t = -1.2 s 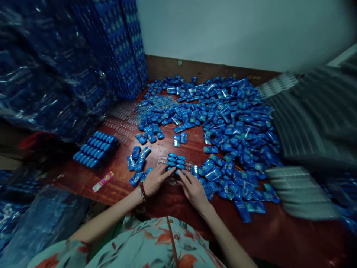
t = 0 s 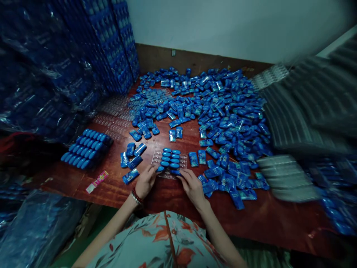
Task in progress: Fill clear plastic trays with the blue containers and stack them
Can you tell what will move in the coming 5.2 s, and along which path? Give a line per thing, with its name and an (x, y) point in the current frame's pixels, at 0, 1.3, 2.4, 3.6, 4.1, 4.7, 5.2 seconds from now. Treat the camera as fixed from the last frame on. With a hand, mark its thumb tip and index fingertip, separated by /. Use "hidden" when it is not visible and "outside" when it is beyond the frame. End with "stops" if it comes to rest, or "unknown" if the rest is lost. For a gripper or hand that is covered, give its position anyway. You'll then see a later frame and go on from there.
blue container: hidden hidden (200, 178) (163, 177) stops
blue container: hidden hidden (226, 175) (174, 178) stops
blue container: hidden hidden hidden (136, 162) (138, 160) (153, 151) (158, 152)
blue container: hidden hidden hidden hidden (207, 172) (192, 155) (184, 154)
left hand: (158, 172)/(161, 166) (166, 177)/(175, 169) (196, 177)/(198, 177) (154, 181)/(163, 175) (142, 162)/(138, 158) (152, 153)/(152, 146) (156, 153)/(164, 151)
right hand: (180, 177)/(177, 171) (201, 158)/(203, 149) (224, 174)/(229, 171) (180, 182)/(171, 173) (208, 185)/(206, 176) (193, 158)/(193, 151) (185, 156)/(180, 155)

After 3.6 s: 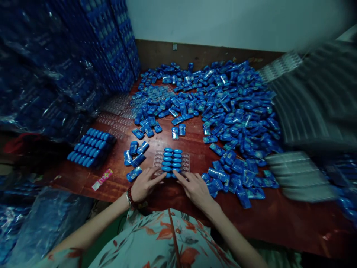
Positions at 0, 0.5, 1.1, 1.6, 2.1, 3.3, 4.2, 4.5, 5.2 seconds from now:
blue container: (138, 160) (140, 158) (154, 149) (160, 150) (157, 149) stops
blue container: hidden (210, 170) (194, 152) (186, 152) stops
blue container: hidden hidden hidden (143, 146) (143, 147) (158, 154) stops
blue container: hidden hidden (196, 173) (196, 173) (196, 173) (187, 157) (184, 157) stops
blue container: hidden hidden hidden hidden hidden (133, 147) (133, 147) (135, 143) (154, 159)
blue container: hidden hidden hidden hidden hidden hidden (208, 165) (204, 168) (184, 162)
left hand: (157, 178)/(165, 173) (144, 160)/(141, 156) (154, 151)/(154, 144) (158, 151)/(166, 149) (143, 144)/(142, 140) (154, 157)/(160, 152) (147, 152)/(151, 145) (139, 144)/(135, 140) (150, 163)/(154, 157)
right hand: (182, 180)/(174, 171) (212, 183)/(210, 174) (196, 155)/(196, 149) (188, 153)/(183, 153) (201, 175)/(196, 167) (191, 161)/(184, 159) (206, 166)/(208, 163) (205, 169)/(206, 166) (191, 167)/(184, 162)

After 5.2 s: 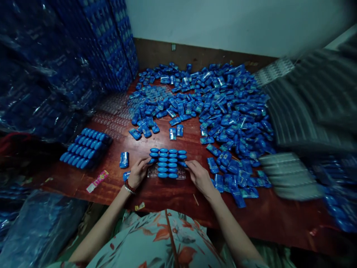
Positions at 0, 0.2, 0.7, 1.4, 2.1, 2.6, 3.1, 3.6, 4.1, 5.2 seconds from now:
blue container: (124, 159) (124, 159) (124, 159) (124, 159) (127, 156) (150, 166) (151, 162) stops
blue container: hidden hidden hidden hidden (208, 164) (184, 170) (180, 167) stops
blue container: (127, 176) (127, 176) (127, 176) (127, 176) (127, 176) (127, 176) (127, 176) (127, 176) (132, 175) (136, 150)
blue container: hidden hidden hidden hidden hidden hidden hidden hidden (205, 184) (190, 177)
left hand: (148, 164)/(152, 159) (148, 164)/(156, 158) (150, 165)/(156, 161) (152, 163)/(159, 160) (127, 160)/(124, 159) (144, 170)/(149, 165) (153, 167)/(157, 165) (125, 166)/(125, 158) (135, 177)/(130, 167) (155, 168)/(159, 166)
right hand: (189, 168)/(182, 163) (193, 168)/(184, 165) (188, 168)/(181, 167) (184, 169)/(179, 159) (204, 164)/(212, 161) (189, 175)/(185, 170) (182, 171)/(178, 172) (202, 181)/(199, 174) (199, 184)/(204, 176) (212, 179)/(214, 173)

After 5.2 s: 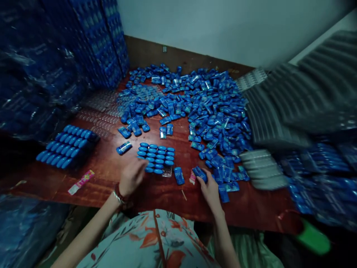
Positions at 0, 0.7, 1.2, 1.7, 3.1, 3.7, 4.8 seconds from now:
blue container: (124, 148) (124, 148) (124, 148) (124, 148) (121, 153) (137, 164) (139, 160)
blue container: (179, 176) (179, 176) (179, 176) (179, 176) (179, 176) (179, 176) (174, 188)
blue container: hidden (210, 182) (185, 196) (131, 180) (143, 190) stops
blue container: (200, 174) (229, 184) (221, 176) (177, 183) (188, 170) (169, 168) (167, 164)
left hand: (145, 165)/(149, 163) (214, 185)/(213, 172) (187, 199)/(189, 192) (131, 184)/(130, 175) (123, 157)/(117, 152) (134, 172)/(142, 164) (141, 197)/(145, 185)
right hand: (199, 175)/(201, 169) (230, 183)/(232, 183) (225, 178)/(229, 175) (176, 188)/(176, 178) (186, 170)/(188, 165) (172, 171)/(168, 170) (175, 191)/(180, 179)

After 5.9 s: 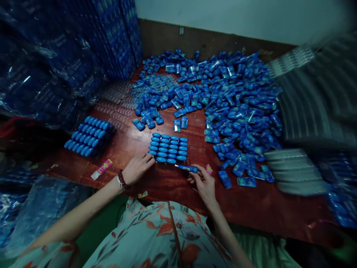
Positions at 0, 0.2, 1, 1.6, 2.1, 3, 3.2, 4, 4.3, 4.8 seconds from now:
clear plastic tray: (168, 150) (168, 150) (167, 148) (65, 139) (67, 137) (69, 132) stops
clear plastic tray: hidden hidden hidden hidden (113, 115) (168, 160) (168, 160) (168, 160) (168, 160) (176, 166)
left hand: (149, 162)/(155, 163) (150, 162)/(155, 162) (147, 146)/(150, 140) (57, 157)/(56, 152) unknown
right hand: (191, 171)/(189, 165) (187, 169)/(184, 163) (186, 150)/(186, 143) (83, 114)/(80, 110) (122, 125)/(114, 121) (191, 145)/(187, 136) (239, 115)/(242, 112) (190, 128)/(187, 117) (194, 144)/(192, 135) (180, 134)/(176, 127)

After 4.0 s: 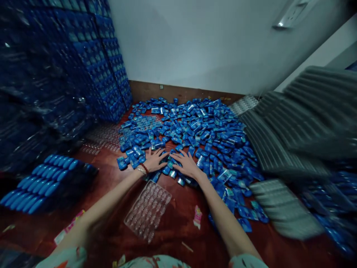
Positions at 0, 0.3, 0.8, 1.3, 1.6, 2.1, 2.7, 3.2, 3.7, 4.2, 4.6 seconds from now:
clear plastic tray: (148, 211) (148, 211) (159, 214) (164, 220) (151, 215) stops
blue container: hidden hidden hidden (146, 184) (146, 184) (146, 180) (140, 186) (154, 193) (152, 196) (152, 195) hidden
blue container: hidden hidden hidden (165, 174) (165, 174) (165, 175) (171, 185) (171, 196) (171, 200) (163, 196) (161, 194)
left hand: (167, 163)/(169, 154) (136, 201)/(141, 187) (162, 220)/(163, 204) (159, 236)/(166, 225) (144, 189)/(145, 186) (146, 183)/(147, 168) (136, 187)/(134, 181) (146, 195)/(154, 190) (150, 202)/(156, 199) (150, 197)/(156, 196) (151, 198)/(157, 193)
right hand: (173, 165)/(170, 155) (177, 184)/(175, 173) (162, 173)/(158, 166) (173, 213)/(168, 200) (159, 202)/(150, 193) (165, 176)/(164, 165) (174, 180)/(174, 173) (175, 198)/(173, 196) (173, 202)/(173, 196) (168, 201)/(164, 193) (163, 198)/(160, 194)

